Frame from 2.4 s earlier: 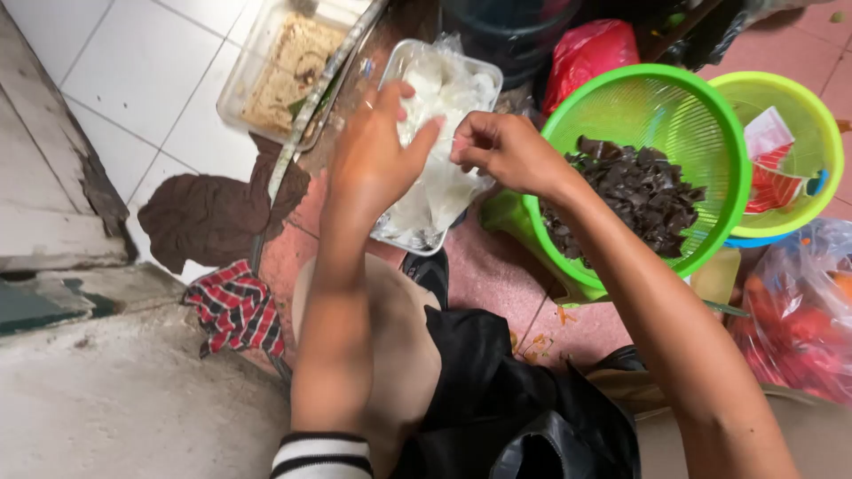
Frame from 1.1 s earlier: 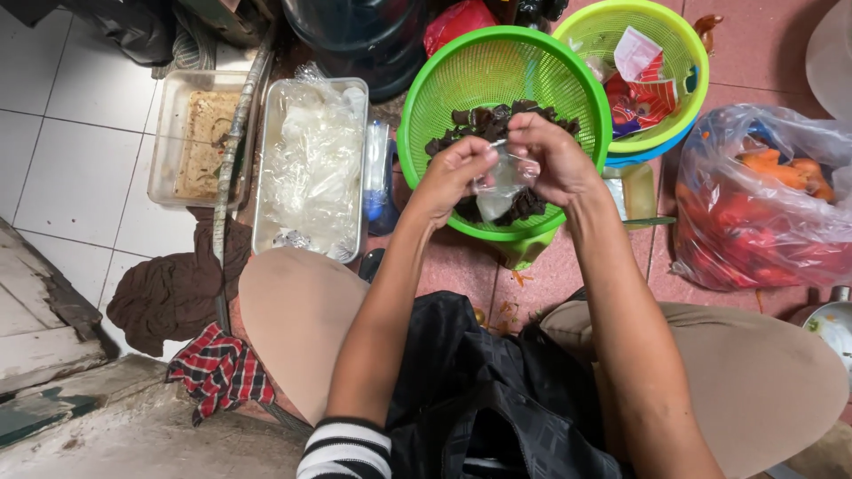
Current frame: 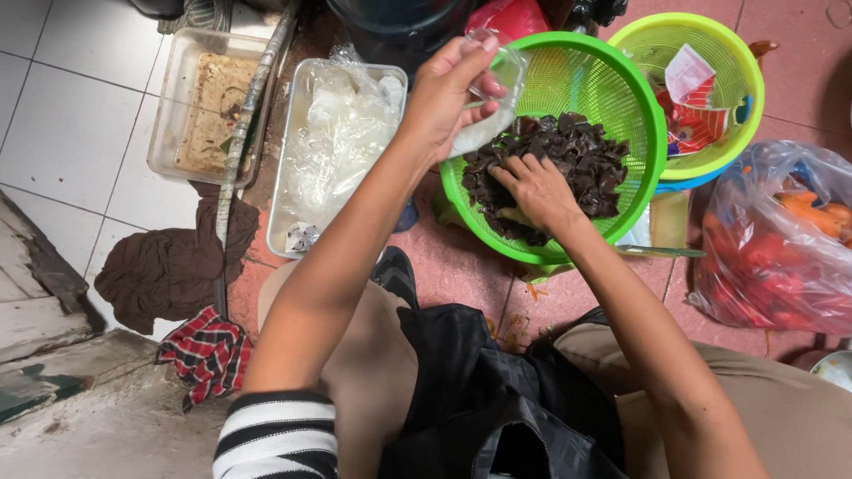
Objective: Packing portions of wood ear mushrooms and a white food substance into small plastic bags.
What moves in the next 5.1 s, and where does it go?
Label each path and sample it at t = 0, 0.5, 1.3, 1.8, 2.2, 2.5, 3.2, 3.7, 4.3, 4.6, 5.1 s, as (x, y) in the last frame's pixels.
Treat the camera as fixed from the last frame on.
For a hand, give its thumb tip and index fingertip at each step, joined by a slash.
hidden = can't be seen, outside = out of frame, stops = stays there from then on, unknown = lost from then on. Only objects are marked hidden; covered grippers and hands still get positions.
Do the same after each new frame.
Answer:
small clear plastic bag with white food: (490, 104) (508, 91) (501, 135) (546, 164) (543, 159) (542, 161) (505, 132) (551, 137) (591, 138) (563, 152) (608, 180)
pinch of dark wood ear mushrooms: hidden (515, 173) (552, 160) (567, 143) (554, 143) (553, 142) hidden hidden hidden hidden hidden
left hand: (488, 45)/(489, 60) (500, 55)/(527, 61) (498, 72)/(525, 96) (518, 103)/(567, 128) (513, 104)/(564, 124) (524, 101)/(569, 121) (473, 24)/(537, 88) (541, 75)/(581, 66) (563, 99)/(573, 86) (630, 100)/(621, 70) (612, 201)/(623, 164)
right hand: (504, 213)/(493, 168) (507, 198)/(503, 179) (551, 163)/(547, 152) (582, 144)/(578, 130) (577, 154)/(579, 135) (566, 159)/(577, 136) (572, 178)/(576, 169) (602, 96)/(595, 87) (631, 128)/(640, 128) (601, 125)/(598, 118) (719, 94)/(701, 78)

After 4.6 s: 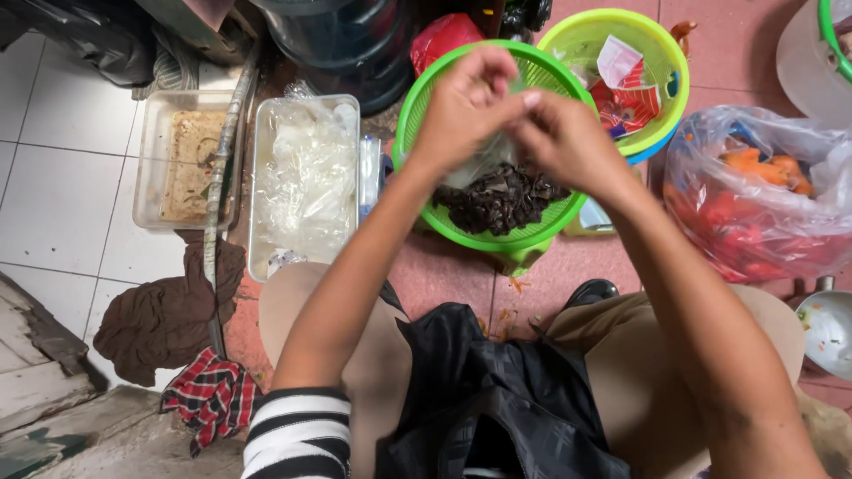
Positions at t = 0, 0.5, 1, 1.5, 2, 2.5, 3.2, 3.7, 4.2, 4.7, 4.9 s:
small clear plastic bag with white food: (487, 153) (526, 169) (497, 201) (474, 205) (439, 217) (444, 206) (526, 126) (476, 158) (477, 173) (348, 180) (302, 208)
left hand: (528, 101)/(516, 78) (540, 188)/(544, 157) (535, 165)/(548, 160) (493, 169)/(504, 166) (475, 202)/(476, 199) (468, 155)/(467, 178) (476, 122)/(481, 109) (467, 140)/(470, 126) (478, 157)/(478, 151) (332, 146)/(352, 138) (291, 194)/(309, 193)
right hand: (513, 126)/(511, 120) (581, 81)/(564, 72) (595, 112)/(588, 94) (544, 118)/(564, 95) (510, 192)/(500, 173) (500, 194)/(459, 148) (507, 171)/(464, 161) (470, 169)/(480, 122) (489, 143)/(512, 115) (340, 135)/(342, 134) (271, 133)/(272, 133)

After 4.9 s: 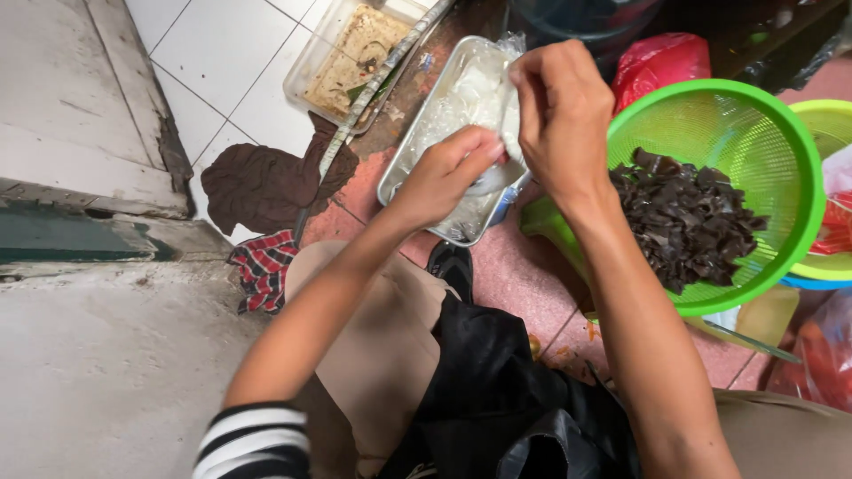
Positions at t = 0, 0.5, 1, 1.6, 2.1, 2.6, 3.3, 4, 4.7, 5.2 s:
small clear plastic bag with white food: (495, 162) (419, 199) hidden hidden hidden hidden hidden hidden hidden hidden
small clear plastic bag with white food: hidden hidden (495, 144) (666, 167) (689, 162) (664, 137) (654, 158) (689, 219) (706, 204) (694, 205)
pinch of dark wood ear mushrooms: hidden hidden hidden hidden hidden hidden (693, 209) (737, 194) (731, 194) hidden
left hand: (490, 143)/(501, 150) (415, 186)/(429, 171) (495, 136)/(489, 120) (641, 152)/(650, 155) (705, 142)/(713, 145) (679, 98)/(690, 114) (666, 130)/(674, 146) (692, 168)/(705, 194) (681, 162)/(714, 177) (694, 194)/(715, 192)
right hand: (521, 79)/(526, 81) (475, 198)/(477, 179) (516, 140)/(507, 150) (709, 165)/(716, 146) (689, 189)/(690, 179) (656, 200)/(656, 165) (702, 214)/(696, 202) (741, 207)/(746, 180) (757, 210)/(762, 181) (715, 221)/(714, 198)

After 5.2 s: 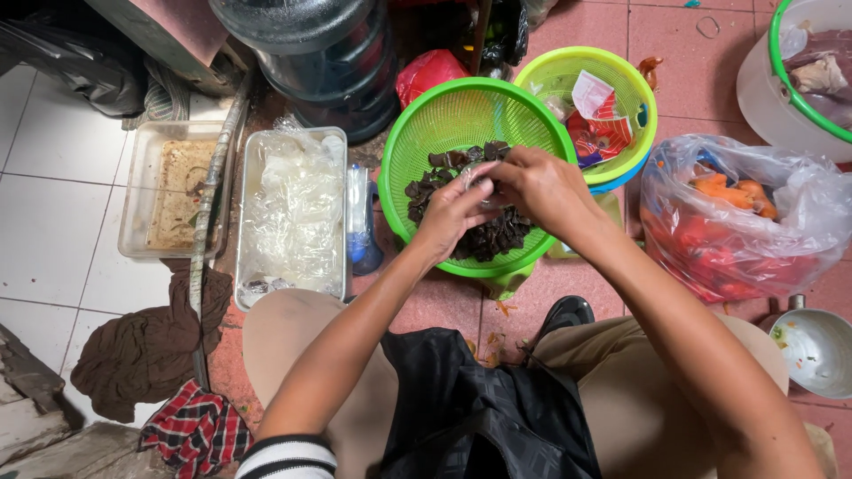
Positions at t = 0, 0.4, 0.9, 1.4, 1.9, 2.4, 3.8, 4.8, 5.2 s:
small clear plastic bag with white food: (485, 186) (476, 189) (492, 185) (471, 148) (467, 163) (483, 186) (463, 212) (480, 223) (487, 202)
left hand: (478, 179)/(497, 166) (477, 184)/(485, 175) (479, 186)/(480, 173) (453, 133)/(455, 127) (452, 147)/(453, 127) (461, 189)/(458, 178) (487, 170)/(496, 185) (491, 206)/(488, 199) (489, 203)/(487, 183)
right hand: (504, 192)/(491, 176) (519, 165)/(517, 154) (522, 168)/(524, 154) (523, 197)/(533, 197) (507, 135)/(493, 125) (502, 157)/(497, 150) (523, 168)/(508, 130) (517, 204)/(510, 177) (528, 188)/(536, 178)

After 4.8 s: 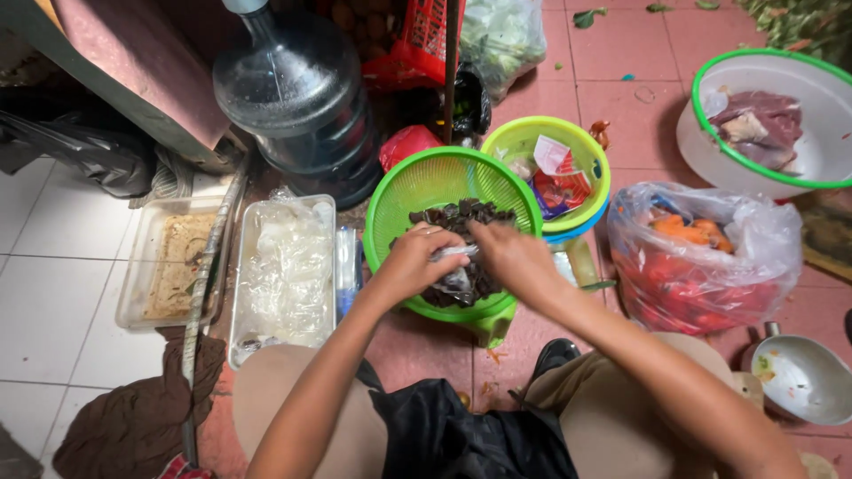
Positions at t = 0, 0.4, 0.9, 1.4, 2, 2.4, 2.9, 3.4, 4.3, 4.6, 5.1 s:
small clear plastic bag with white food: (454, 270) (457, 253) (460, 242) (462, 240) (440, 237) (452, 266) (458, 258) (423, 249) (499, 265) (495, 290) (462, 307)
left hand: (462, 254)/(460, 248) (461, 252)/(457, 234) (480, 263)/(471, 200) (455, 245)/(461, 239) (414, 212)/(423, 206) (457, 263)/(446, 234) (482, 257)/(478, 245) (434, 246)/(429, 246) (504, 281)/(496, 273) (477, 273)/(465, 264) (322, 275)/(345, 254)
right hand: (486, 251)/(478, 227) (494, 236)/(500, 226) (490, 244)/(493, 234) (489, 213)/(479, 233) (450, 259)/(440, 264) (472, 239)/(491, 252) (467, 238)/(480, 255) (464, 254)/(479, 253) (315, 258)/(310, 252) (290, 256)/(275, 258) (302, 221)/(287, 221)

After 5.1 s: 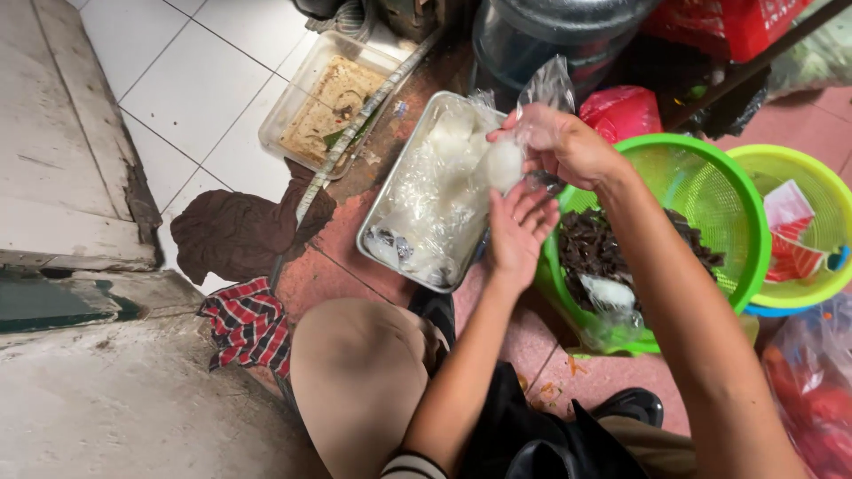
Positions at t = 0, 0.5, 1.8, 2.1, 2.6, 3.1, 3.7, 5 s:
small clear plastic bag with white food: (510, 153) (481, 168) (455, 185) (454, 196) (478, 214) (593, 219) (632, 238) (505, 191)
left hand: (496, 196)/(522, 186) (517, 224)/(533, 217) (462, 217)/(463, 212) (443, 200)/(449, 202) (477, 216)/(473, 181) (567, 217)/(566, 192) (607, 258)/(614, 207) (500, 209)/(499, 175)
right hand: (525, 134)/(510, 125) (491, 147)/(499, 122) (461, 98)/(462, 94) (476, 88)/(475, 86) (505, 130)/(521, 139) (726, 223)/(713, 223) (745, 240)/(718, 235) (527, 200)/(532, 189)

